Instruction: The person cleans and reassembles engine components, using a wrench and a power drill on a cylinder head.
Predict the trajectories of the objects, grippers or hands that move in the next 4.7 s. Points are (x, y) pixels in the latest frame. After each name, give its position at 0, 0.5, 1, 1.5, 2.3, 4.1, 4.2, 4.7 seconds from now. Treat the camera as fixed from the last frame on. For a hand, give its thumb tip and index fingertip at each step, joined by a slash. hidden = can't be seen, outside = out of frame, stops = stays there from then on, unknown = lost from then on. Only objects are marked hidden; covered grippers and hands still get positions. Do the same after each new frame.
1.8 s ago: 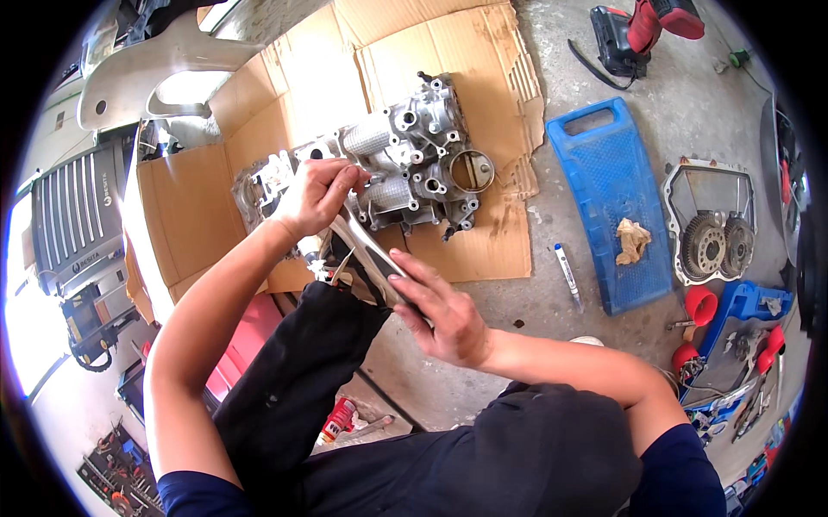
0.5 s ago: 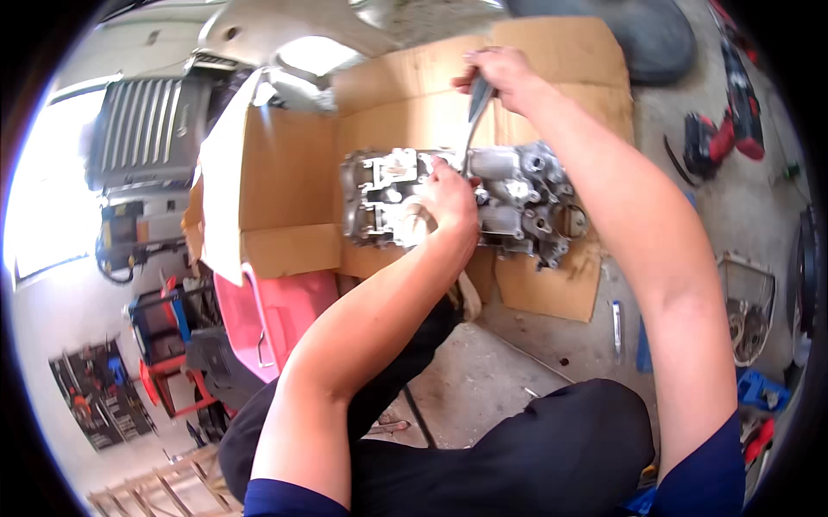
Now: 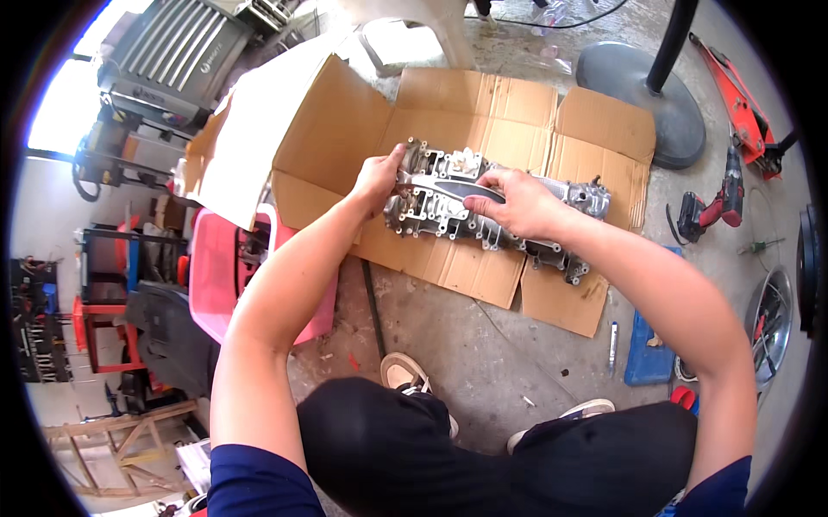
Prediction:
chrome ratchet wrench: (448, 187) (449, 211) (443, 220) (448, 201) (389, 166) (421, 142) (436, 142) (439, 156)
left hand: (399, 144)/(408, 171) (423, 167)/(426, 191) (422, 172)/(426, 194) (404, 177)/(412, 199) (374, 181)/(401, 195) (397, 155)/(411, 159) (404, 140)/(416, 153) (418, 132)/(424, 143)
right hand: (466, 204)/(481, 194) (458, 234)/(478, 223) (456, 251)/(474, 246) (485, 210)/(478, 194) (392, 133)/(386, 134) (444, 119)/(439, 119) (473, 132)/(461, 127) (472, 170)/(470, 158)

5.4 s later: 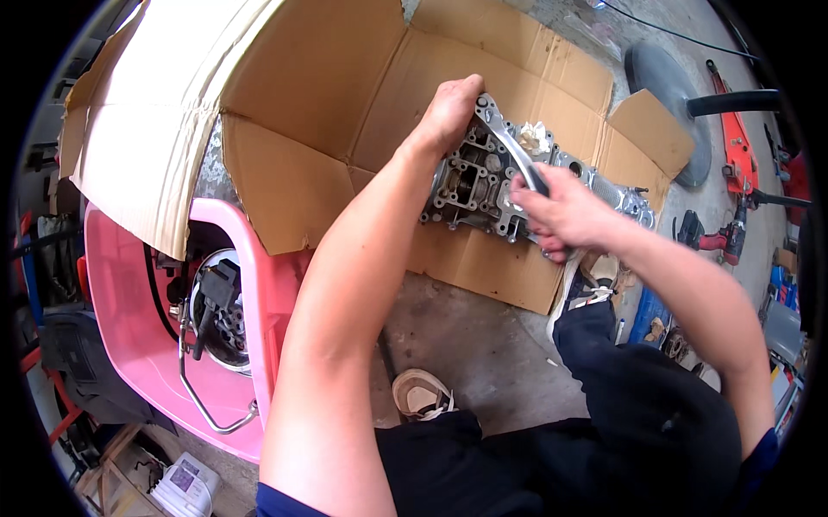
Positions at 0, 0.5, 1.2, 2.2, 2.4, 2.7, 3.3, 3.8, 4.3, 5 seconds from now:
chrome ratchet wrench: (514, 147) (521, 62) (521, 129) (563, 65) (553, 73) (549, 95) stops
red and black cordless drill: (724, 244) (724, 244) (724, 244) (724, 244) (724, 244) (724, 244) (715, 230) (742, 279) (697, 361) (712, 306)
left hand: (481, 86)/(487, 102) (464, 27)/(476, 46) (498, 60)/(506, 79) (478, 35)/(452, 28) (469, 88)/(455, 77) (475, 87)/(457, 66) (528, 91)/(517, 71) (625, 202)/(617, 194) (636, 300)/(643, 314) (680, 266)/(681, 279)
right hand: (513, 198)/(519, 202) (551, 90)/(559, 77) (519, 182)/(517, 167) (558, 86)/(559, 93) (564, 74)/(573, 58) (637, 174)/(639, 160) (704, 219)/(706, 228) (731, 276)/(725, 276) (660, 390)/(663, 375) (691, 318)/(696, 307)

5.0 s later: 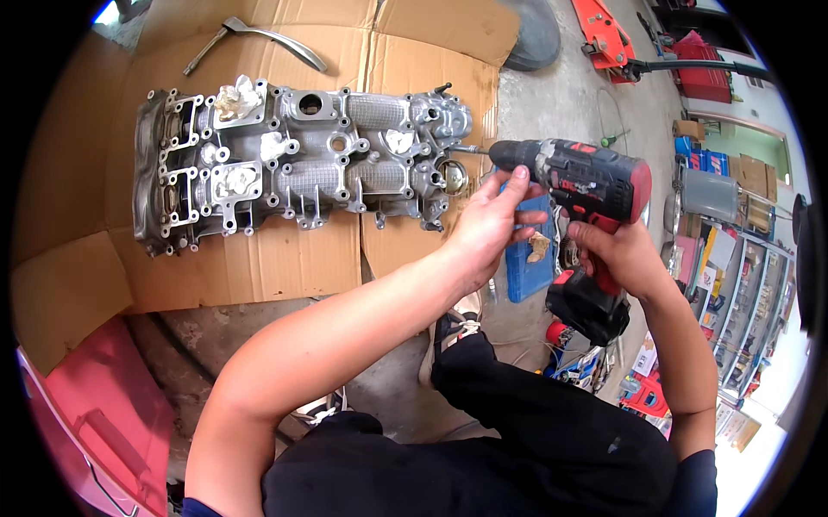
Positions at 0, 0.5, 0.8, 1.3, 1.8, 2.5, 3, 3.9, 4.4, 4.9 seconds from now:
red and black cordless drill: (594, 207) (592, 152) (615, 125) (648, 144) (646, 129) (639, 113) (646, 99) (665, 262) (700, 260) (682, 211)
left hand: (521, 165)/(535, 181) (516, 139)/(523, 152) (421, 150)/(418, 144) (420, 116)/(438, 104) (450, 136)/(439, 127) (423, 96)/(440, 80) (443, 106)/(443, 99) (390, 136)/(409, 126) (391, 130)/(401, 128) (373, 144)/(387, 117)
right hand: (569, 230)/(573, 212) (573, 173)/(584, 179) (576, 143)/(584, 148) (588, 143)/(593, 141) (582, 126)/(584, 127) (575, 119)/(579, 117) (605, 115)/(611, 112) (530, 197)/(511, 152) (532, 161)/(512, 118) (541, 140)/(511, 98)

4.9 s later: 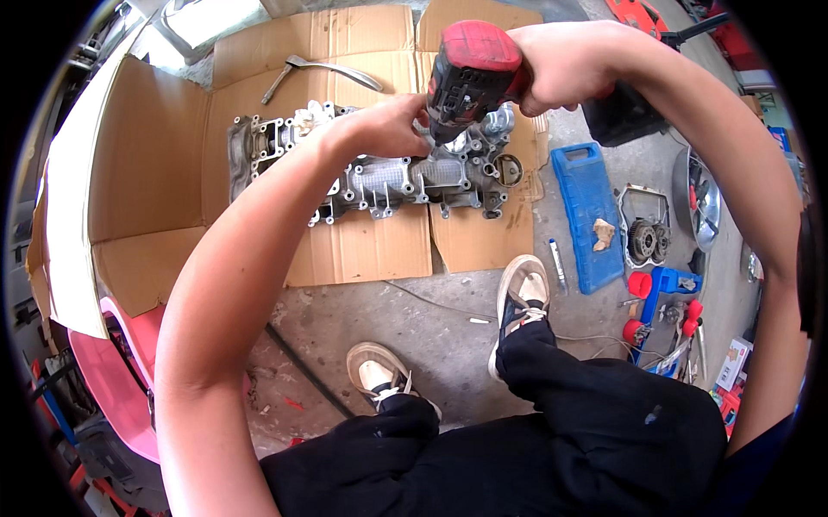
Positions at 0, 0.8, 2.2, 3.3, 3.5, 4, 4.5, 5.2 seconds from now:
red and black cordless drill: (505, 78) (586, 77) (233, 127) (195, 124) (239, 111) (244, 157) (190, 200) (239, 86)
left hand: (425, 145)/(436, 122) (436, 151)/(428, 141) (235, 176)/(243, 166) (256, 193)/(257, 177) (257, 183)/(256, 172) (247, 207)/(253, 193) (244, 208)/(245, 188) (263, 214)/(259, 202)
right hand: (545, 112)/(517, 84) (583, 115)/(556, 69) (257, 146)/(276, 126) (211, 149)/(231, 121) (256, 145)/(267, 115) (261, 182)/(273, 159) (229, 188)/(247, 171) (252, 123)/(262, 99)

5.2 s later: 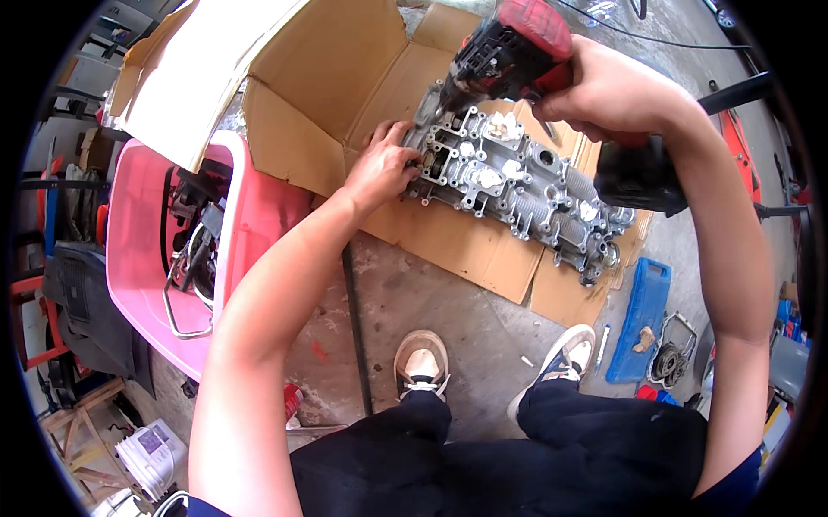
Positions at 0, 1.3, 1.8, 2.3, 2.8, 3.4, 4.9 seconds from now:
red and black cordless drill: (543, 78) (499, 44) (510, 43) (498, 34) (492, 28) (542, 24) (714, 208)
left hand: (415, 171)/(417, 159) (415, 122)/(429, 105) (439, 122)/(438, 112) (433, 114)/(431, 92) (433, 115)/(427, 90) (438, 112)/(433, 89) (423, 131)/(379, 139)
right hand: (542, 111)/(544, 98) (512, 75)/(536, 78) (522, 69)/(541, 73) (504, 57)/(526, 60) (500, 58)/(511, 58) (543, 52)/(563, 62) (617, 210)/(624, 222)

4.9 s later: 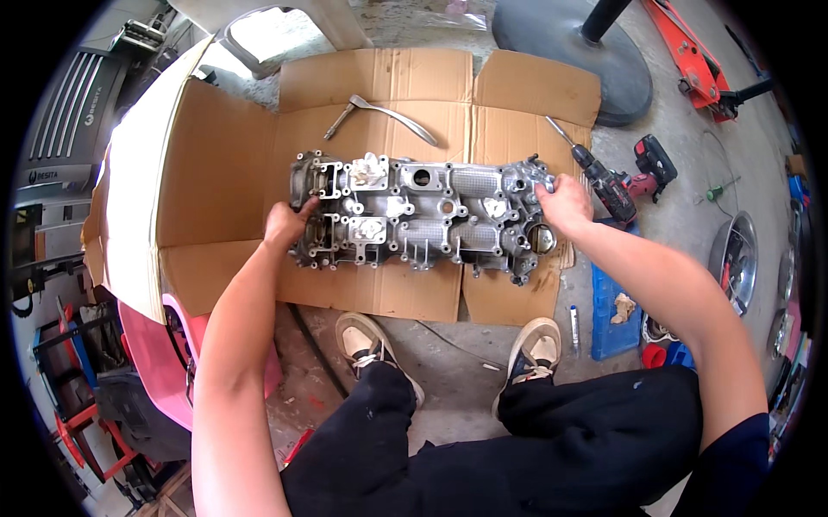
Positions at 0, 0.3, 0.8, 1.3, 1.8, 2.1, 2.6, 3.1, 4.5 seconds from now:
bunch of steel bolts: hidden hidden hidden hidden hidden hidden (556, 143) hidden (505, 200)
left hand: (317, 200)/(292, 218) (314, 207)/(297, 220) (319, 206)/(298, 216) (307, 201)/(306, 193) (299, 168)/(300, 178) (320, 175)/(316, 162) (266, 152)/(273, 160) (316, 226)/(306, 216) (315, 203)/(315, 220)
right hand: (537, 186)/(554, 192) (541, 182)/(559, 191) (541, 186)/(561, 197) (542, 206)/(543, 190) (548, 150)/(548, 151) (539, 174)/(549, 168) (560, 121)/(552, 132) (478, 229)/(491, 218) (499, 154)/(479, 178)

